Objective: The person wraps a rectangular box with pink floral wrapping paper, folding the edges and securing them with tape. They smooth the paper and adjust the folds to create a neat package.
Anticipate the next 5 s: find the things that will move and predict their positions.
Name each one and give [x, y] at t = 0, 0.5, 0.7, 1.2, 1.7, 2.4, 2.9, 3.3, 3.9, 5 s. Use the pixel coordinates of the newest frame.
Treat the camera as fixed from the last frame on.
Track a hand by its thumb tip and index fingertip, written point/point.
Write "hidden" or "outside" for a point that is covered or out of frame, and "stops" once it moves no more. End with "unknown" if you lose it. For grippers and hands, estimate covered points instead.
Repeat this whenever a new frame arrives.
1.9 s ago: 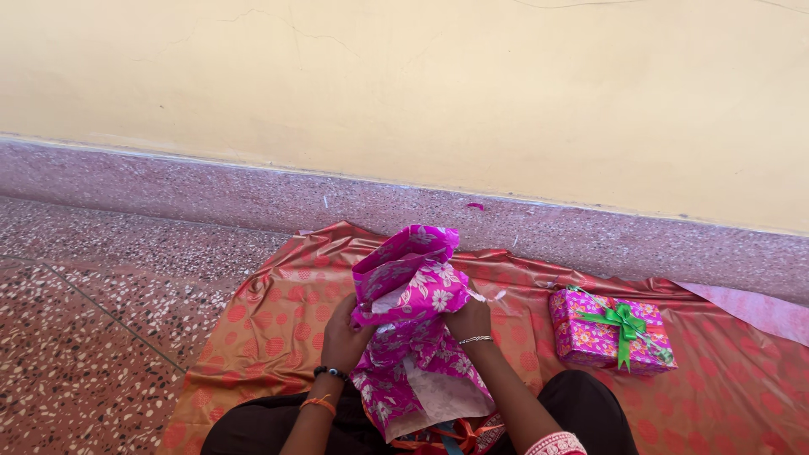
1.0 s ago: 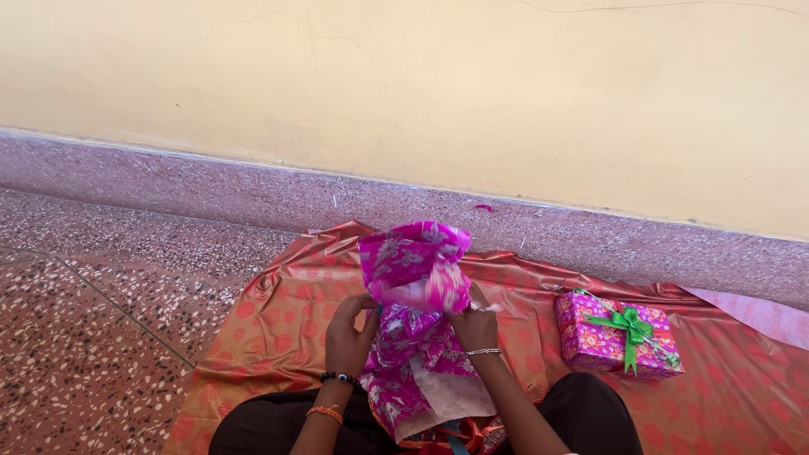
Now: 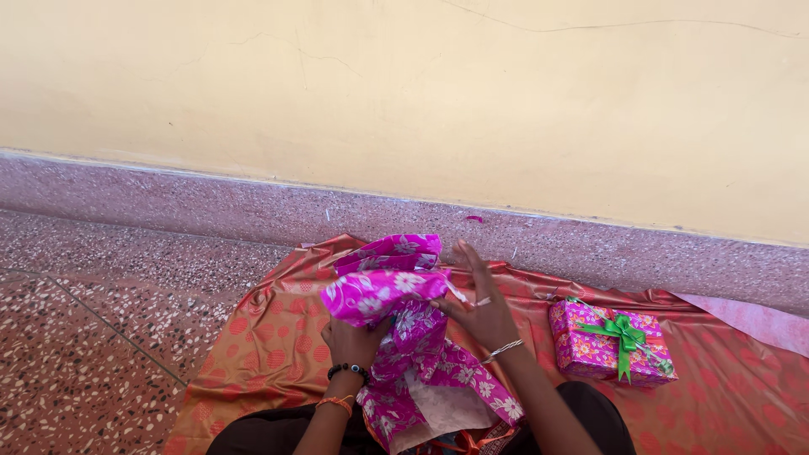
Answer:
left hand: [392, 321]/[372, 307] [393, 323]/[370, 304] [387, 324]/[370, 308] [384, 330]/[375, 311] [399, 328]/[377, 312] [373, 287]/[369, 275] [371, 292]/[355, 267] [386, 334]/[374, 314] [384, 327]/[369, 310] [384, 319]/[362, 302]
right hand: [431, 302]/[459, 241] [415, 282]/[403, 269] [423, 316]/[408, 279] [430, 320]/[425, 295] [415, 213]/[426, 208] [495, 195]/[482, 179] [436, 310]/[454, 283] [435, 316]/[439, 302] [431, 320]/[439, 311] [397, 336]/[415, 303]

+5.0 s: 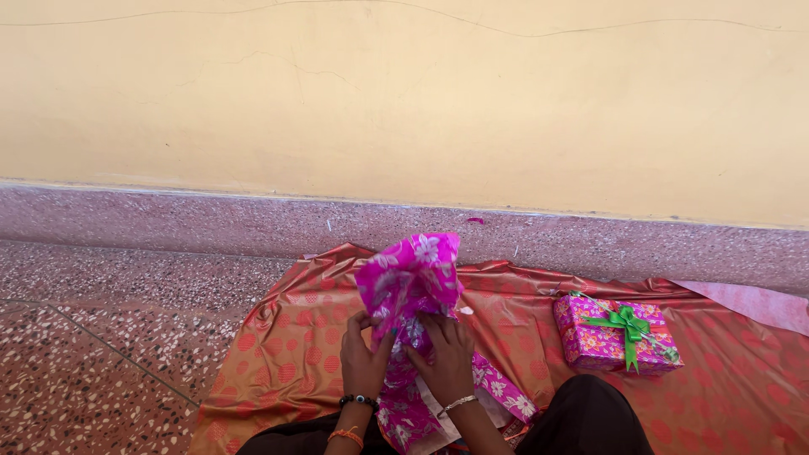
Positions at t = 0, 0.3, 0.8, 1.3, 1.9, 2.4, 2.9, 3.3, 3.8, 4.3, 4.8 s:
box in loose pink floral wrapping paper: [410, 316] [410, 315] [413, 314] [411, 318] [414, 318] [413, 317] [412, 318] [423, 325] [425, 329] [420, 322] [428, 323]
left hand: [392, 332]/[369, 315] [382, 325]/[372, 308] [402, 344]/[371, 312] [400, 343]/[371, 315] [402, 342]/[373, 324] [392, 341]/[377, 334] [382, 334]/[370, 322] [394, 340]/[377, 322] [396, 345]/[378, 323] [385, 346]/[372, 323] [388, 335]/[380, 312]
right hand: [407, 348]/[423, 314] [407, 329]/[421, 303] [412, 309]/[421, 259] [399, 295]/[404, 274] [412, 251]/[417, 240] [439, 316]/[445, 310] [432, 318]/[441, 300] [438, 314]/[447, 298] [441, 316]/[450, 302] [443, 317]/[448, 309] [443, 315]/[450, 309]

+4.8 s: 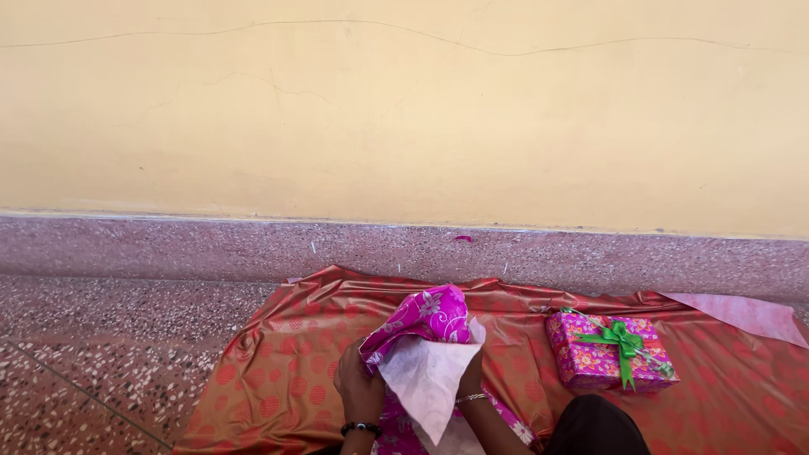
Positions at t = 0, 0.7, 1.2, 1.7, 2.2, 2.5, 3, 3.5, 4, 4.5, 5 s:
box in loose pink floral wrapping paper: [418, 350] [413, 354] [400, 346] [399, 353] [401, 348] [398, 344] [396, 353] [385, 355] [388, 343] [393, 344] [392, 331]
left hand: [377, 364]/[369, 340] [371, 366]/[367, 337] [362, 350]/[359, 330] [357, 352]/[351, 337] [365, 353]/[360, 331] [365, 370]/[354, 326] [368, 361]/[352, 323] [374, 358]/[357, 330] [376, 355]/[361, 336] stops
right hand: [434, 341]/[441, 334] [433, 339]/[443, 333] [429, 337]/[439, 331] [429, 331]/[436, 315] [428, 342]/[438, 326] [433, 341]/[441, 313] [361, 318]/[369, 303] [360, 327]/[358, 306] [372, 324]/[366, 308] [369, 318]/[371, 306] [437, 331]/[444, 283]

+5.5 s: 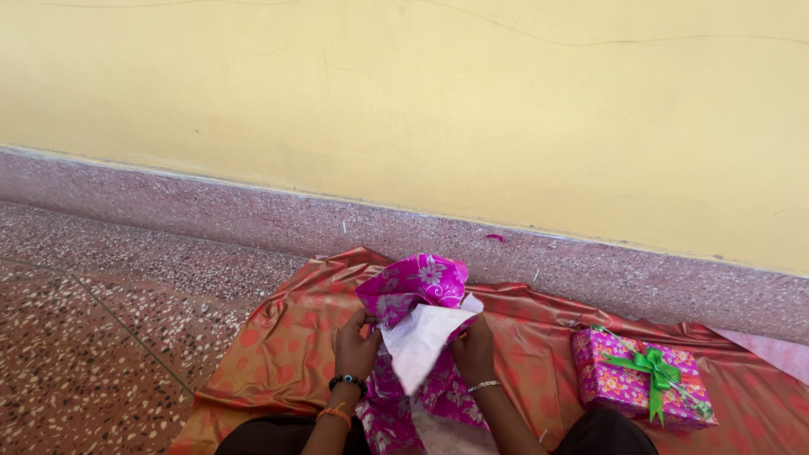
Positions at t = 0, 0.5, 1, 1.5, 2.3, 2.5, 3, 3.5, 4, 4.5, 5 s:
box in loose pink floral wrapping paper: [413, 325] [417, 324] [423, 321] [427, 344] [427, 350] [429, 350] [423, 347] [427, 339] [418, 340] [422, 335] [425, 336]
left hand: [381, 329]/[378, 318] [385, 325]/[386, 301] [382, 317]/[385, 293] [381, 322]/[385, 312] [386, 337]/[394, 312] [381, 330]/[386, 308] [374, 335]/[378, 314] [378, 333]/[382, 315] [377, 333]/[380, 313] [393, 344]/[380, 296] [402, 328]/[397, 290]
right hand: [451, 328]/[454, 316] [451, 323]/[457, 309] [452, 320]/[455, 312] [435, 330]/[439, 308] [445, 334]/[448, 311] [454, 341]/[456, 311] [487, 305]/[476, 293] [478, 291]/[475, 275] [494, 337]/[498, 277] [468, 310]/[460, 283] [477, 294]/[482, 277]

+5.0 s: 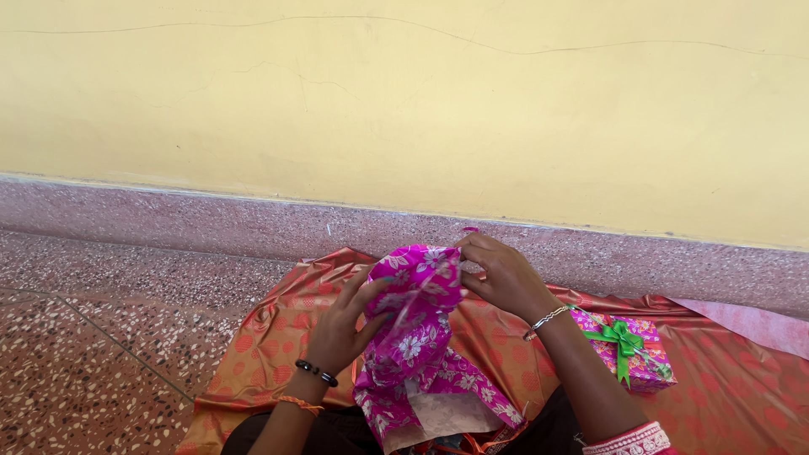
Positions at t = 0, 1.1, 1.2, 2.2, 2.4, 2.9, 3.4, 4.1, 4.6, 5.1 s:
box in loose pink floral wrapping paper: [410, 321] [402, 313] [400, 312] [406, 319] [404, 324] [402, 324] [420, 347] [428, 360] [425, 354] [420, 328]
left hand: [387, 316]/[380, 280] [375, 290]/[362, 275] [374, 290]/[362, 273] [387, 339]/[374, 317] [377, 329]/[374, 314] [374, 323]/[365, 324] [379, 354]/[361, 336] [374, 343]/[369, 330] [374, 333]/[360, 328] [362, 327]/[350, 297]
right hand: [455, 278]/[458, 262] [423, 294]/[429, 282] [423, 274]/[429, 263] [405, 264]/[397, 231] [465, 249]/[476, 220] [426, 318]/[444, 304] [429, 320]/[434, 321] [435, 334]/[434, 338] [436, 320]/[436, 323] [436, 295]/[436, 300]

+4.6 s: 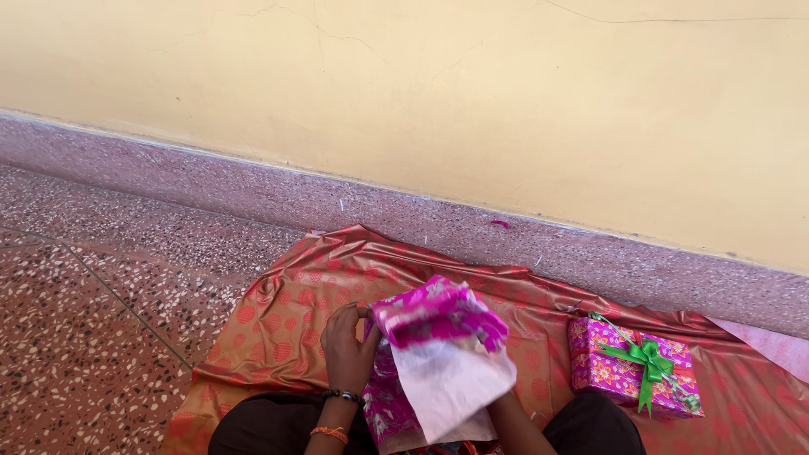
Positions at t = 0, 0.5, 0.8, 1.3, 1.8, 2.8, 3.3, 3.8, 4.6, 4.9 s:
box in loose pink floral wrapping paper: [432, 346] [430, 319] [436, 321] [435, 321] [441, 318] [439, 322] [424, 314] [427, 305] [417, 304] [425, 298]
left hand: [382, 321]/[368, 314] [370, 312]/[360, 279] [377, 295]/[372, 284] [358, 274]/[357, 268] [389, 316]/[376, 303] [390, 318]/[377, 293] [374, 317]/[375, 300] [391, 323]/[387, 285] [391, 319]/[376, 282] [399, 320]/[382, 288]
right hand: [447, 312]/[446, 313] [450, 285]/[448, 289] [458, 289]/[454, 293] [453, 287]/[446, 293] [456, 289]/[450, 293] [455, 283]/[446, 287] [477, 248]/[465, 234] [475, 216]/[469, 207] [388, 243]/[382, 236] [418, 214]/[404, 202]

